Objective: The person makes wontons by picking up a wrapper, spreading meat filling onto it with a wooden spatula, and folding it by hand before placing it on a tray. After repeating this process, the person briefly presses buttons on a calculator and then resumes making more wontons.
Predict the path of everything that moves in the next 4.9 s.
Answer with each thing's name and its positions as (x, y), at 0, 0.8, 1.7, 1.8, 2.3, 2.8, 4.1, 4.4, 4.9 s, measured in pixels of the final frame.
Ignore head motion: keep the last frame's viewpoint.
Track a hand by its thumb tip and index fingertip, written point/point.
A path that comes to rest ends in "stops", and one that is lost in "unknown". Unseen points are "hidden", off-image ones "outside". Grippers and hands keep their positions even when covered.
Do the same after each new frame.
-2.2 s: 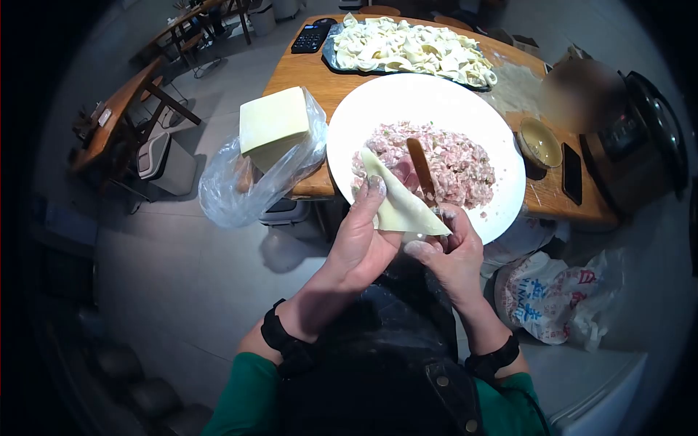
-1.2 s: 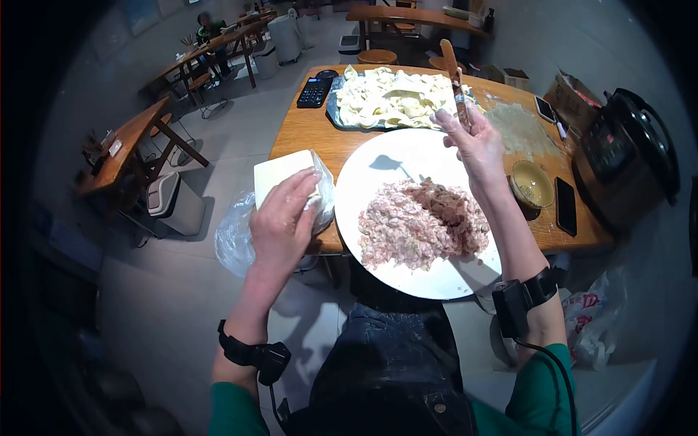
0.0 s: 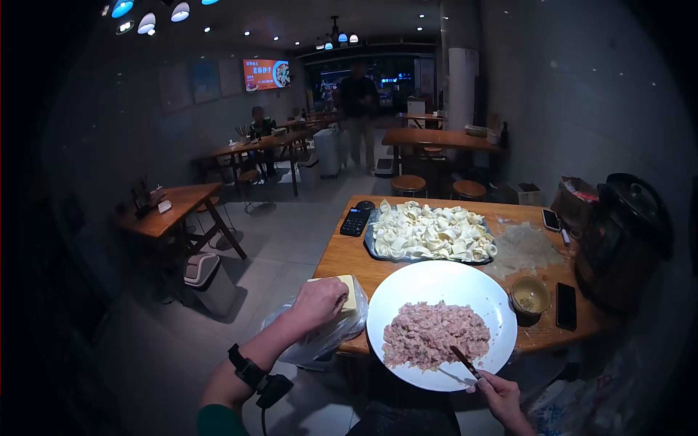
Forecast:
wooden spatula: (466, 363) (480, 328) hidden hidden hidden (545, 326) stops
left hand: (342, 298)/(341, 296) (300, 314)/(298, 297) (334, 225)/(333, 222) (332, 225)/(337, 218) (340, 223)/(348, 209) (342, 225)/(351, 210) (356, 223)/(366, 207) (345, 220)/(354, 204) (344, 222)/(355, 205)
right hand: (482, 383)/(476, 373) (494, 347)/(487, 350) (544, 338)/(538, 345) (542, 340)/(538, 345) (533, 339)/(532, 347) stops

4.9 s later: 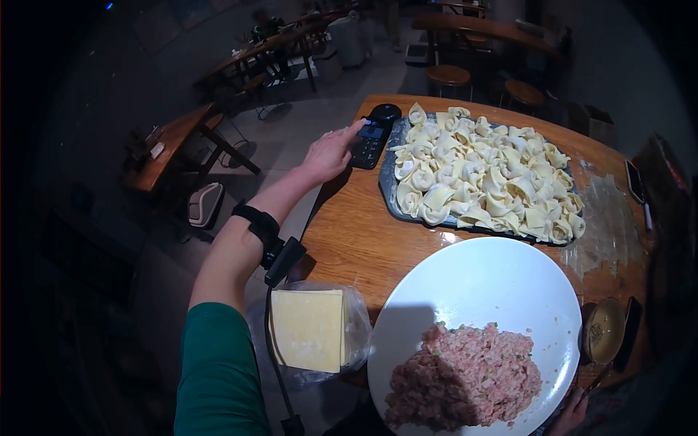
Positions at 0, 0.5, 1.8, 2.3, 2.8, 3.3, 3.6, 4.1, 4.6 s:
wooden spatula: (599, 377) (599, 378) (598, 377) (598, 378) (591, 386) (581, 424) (563, 435) (490, 429) outside
pale yellow wonton wrapper: (306, 329) (306, 329) (306, 329) (306, 329) (306, 329) (306, 329) (321, 333) (262, 332) (217, 342)
left hand: (345, 151)/(362, 120) (346, 152)/(366, 119) (348, 160)/(367, 123) (351, 167)/(378, 139) (286, 256)/(300, 244) (301, 354)/(304, 351) (299, 342)/(302, 332) (215, 338)/(239, 332) (216, 373)/(214, 342)
right hand: (580, 389)/(572, 392) (580, 388)/(574, 391) (579, 389)/(575, 391) (579, 389)/(573, 392) (577, 410)/(582, 398) outside/(571, 429) outside outside outside

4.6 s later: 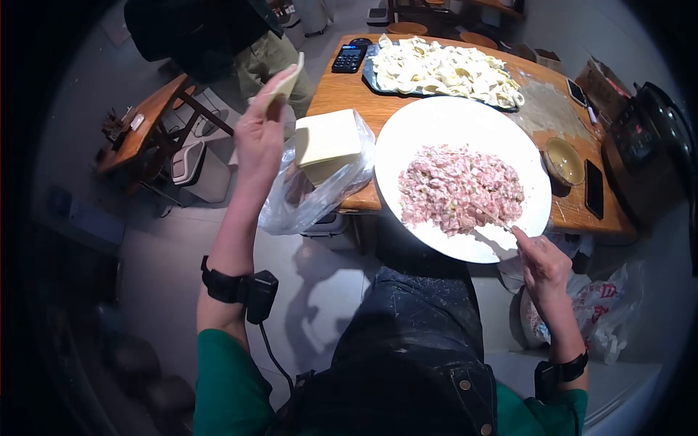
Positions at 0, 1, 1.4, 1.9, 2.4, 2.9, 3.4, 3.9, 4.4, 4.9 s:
wooden spatula: (496, 220) (502, 236) (501, 233) (512, 233) (508, 231) (503, 226) (499, 238) (484, 234) (496, 230) (510, 206)
pale yellow wonton wrapper: (284, 87) (330, 110) (287, 87) (337, 212) (259, 188) (341, 262) (393, 289) (400, 284) (396, 283) (254, 120)
left hand: (284, 95)/(290, 74) (319, 107)/(317, 107) (253, 77)/(264, 70) (305, 202)/(328, 183) (221, 186)/(243, 165) (322, 255)/(335, 247) (377, 277)/(391, 277) (388, 272)/(404, 268) (382, 272)/(400, 269) (250, 97)/(268, 89)
right hand: (524, 251)/(514, 232) (523, 263)/(519, 243) (521, 259)/(517, 240) (528, 262)/(529, 246) (528, 259)/(525, 240) (520, 251)/(518, 236) (523, 265)/(517, 245) (511, 259)/(502, 239) (522, 256)/(514, 237) (533, 238)/(530, 219)

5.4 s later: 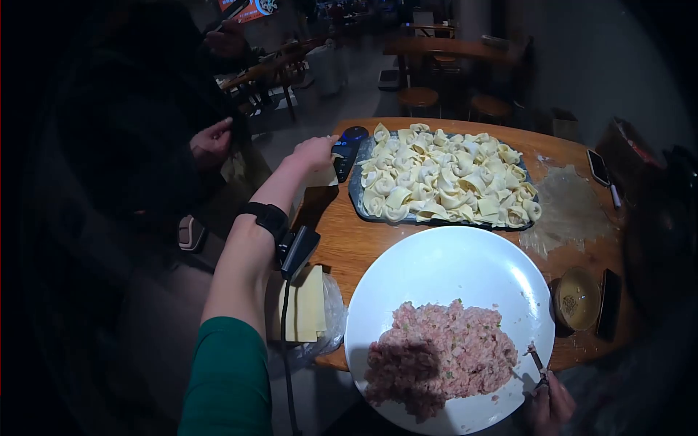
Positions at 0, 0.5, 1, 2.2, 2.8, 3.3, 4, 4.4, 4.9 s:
wooden spatula: (539, 364) (543, 365) (546, 394) (470, 417) (436, 418) (416, 431) (426, 435) outside outside
pale yellow wonton wrapper: (325, 174) (305, 211) (253, 256) (254, 340) (353, 429) outside outside outside outside
left hand: (329, 155)/(337, 135) (301, 195)/(314, 181) (246, 245)/(258, 230) (225, 329)/(245, 319) (334, 417)/(353, 407) (371, 427)/(399, 417) (369, 421)/(398, 415) (343, 431)/(375, 427) (337, 434)/(372, 422)
right hand: (544, 389)/(546, 381) (546, 388)/(551, 373) (547, 420)/(553, 404) outside/(487, 429) outside/(454, 432) outside outside outside outside

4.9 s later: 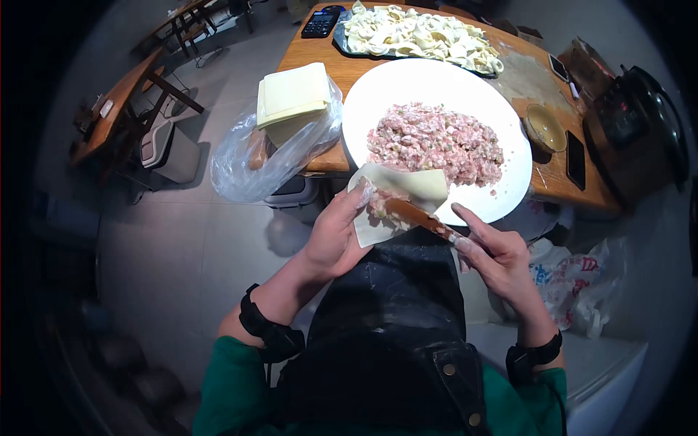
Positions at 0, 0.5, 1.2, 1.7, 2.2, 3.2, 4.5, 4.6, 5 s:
wooden spatula: (425, 220) (501, 173) (556, 136) (447, 163) (470, 156) (471, 2) (448, 201) (449, 203) (443, 197)
pale yellow wonton wrapper: (395, 202) (389, 170) (399, 173) (418, 184) (417, 175) outside hidden hidden hidden
pale yellow wonton wrapper: (292, 93) (292, 93) (292, 93) (292, 93) (292, 93) (292, 93) (331, 217) (341, 233) (387, 230)
left hand: (360, 182)/(394, 172) (329, 148)/(390, 113) (386, 146)/(397, 139) (420, 161)/(427, 154) (387, 150)/(401, 133) (314, 101)/(322, 77) (306, 196)/(327, 187) (322, 212)/(341, 208) (374, 207)/(398, 205)
right hand: (462, 247)/(451, 213) (466, 219)/(449, 192) (574, 163)/(571, 158) (484, 185)/(478, 189) (428, 199)/(439, 179) (466, 17)/(468, 14) (486, 233)/(470, 206) (486, 233)/(467, 209) (479, 226)/(458, 199)

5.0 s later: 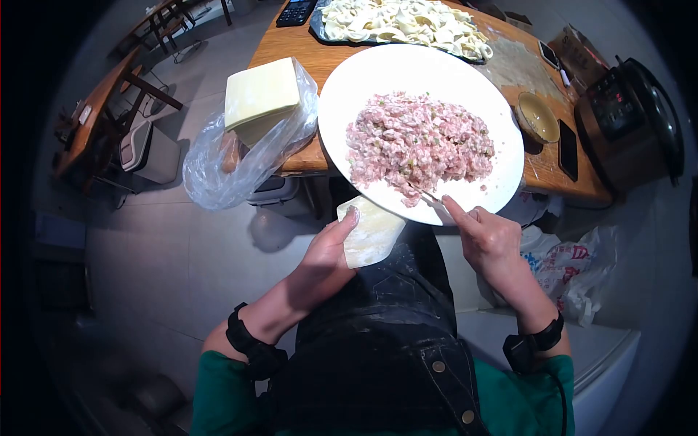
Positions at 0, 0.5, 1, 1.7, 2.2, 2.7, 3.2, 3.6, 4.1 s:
wooden spatula: (430, 196) (407, 223) (397, 238) (509, 157) (547, 127) (437, 154) (474, 163) (376, 186) (454, 4)
pale yellow wonton wrapper: (371, 231) (373, 231) (372, 223) (370, 183) (378, 178) (395, 174) (396, 173) (403, 190) hidden
left hand: (355, 211)/(381, 206) (359, 208)/(385, 201) (331, 210)/(369, 198) (354, 166)/(376, 141) (378, 142)/(388, 133) (402, 156)/(408, 141) (362, 150)/(373, 129) (396, 188)/(405, 167) (267, 89)/(271, 79)
right hand: (470, 226)/(447, 199) (448, 254)/(427, 230) (436, 260)/(424, 226) (441, 233)/(422, 214) (568, 145)/(566, 143) (470, 181)/(465, 190) (430, 193)/(435, 171) (431, 186)/(424, 164) (453, 33)/(454, 26)

